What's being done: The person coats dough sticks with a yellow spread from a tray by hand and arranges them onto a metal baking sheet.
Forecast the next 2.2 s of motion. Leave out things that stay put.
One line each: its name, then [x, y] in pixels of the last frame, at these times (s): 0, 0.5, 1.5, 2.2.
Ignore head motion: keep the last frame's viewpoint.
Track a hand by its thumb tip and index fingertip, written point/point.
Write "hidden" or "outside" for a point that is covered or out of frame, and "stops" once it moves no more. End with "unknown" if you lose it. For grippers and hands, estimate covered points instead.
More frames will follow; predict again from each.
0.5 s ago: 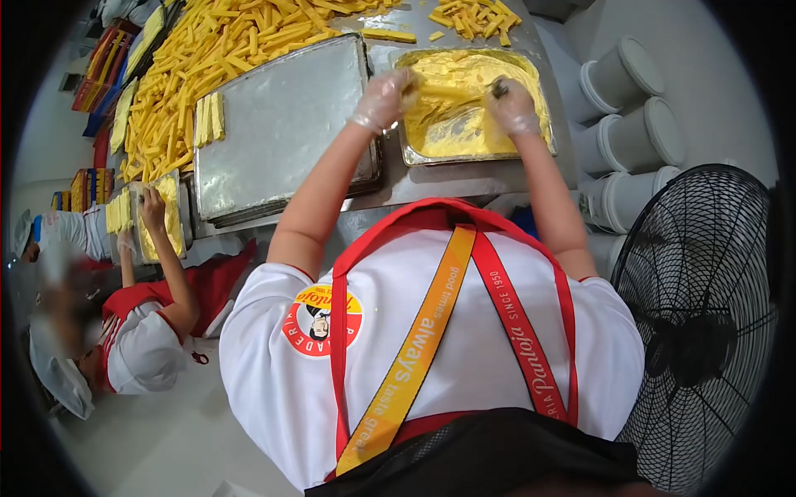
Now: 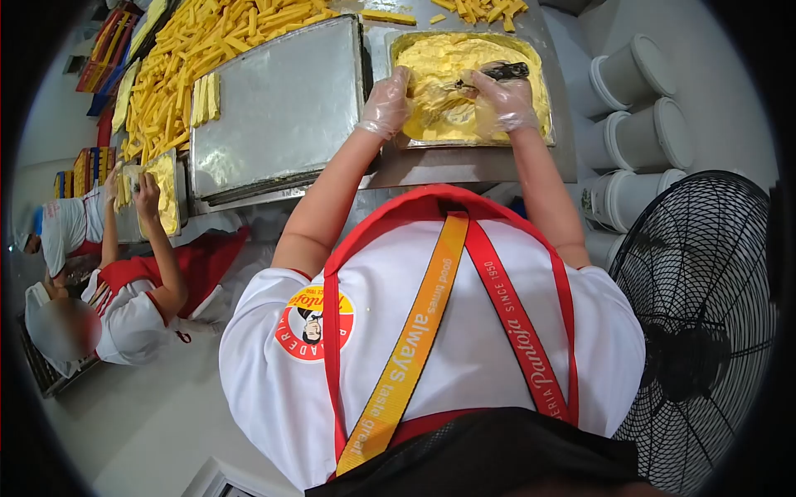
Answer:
yellow dough stick: [430, 89] [434, 94] [220, 92] [222, 94]
left hand: [415, 95]/[407, 80] [416, 95]/[408, 90] [224, 107]/[209, 111] [378, 10]/[380, 8]

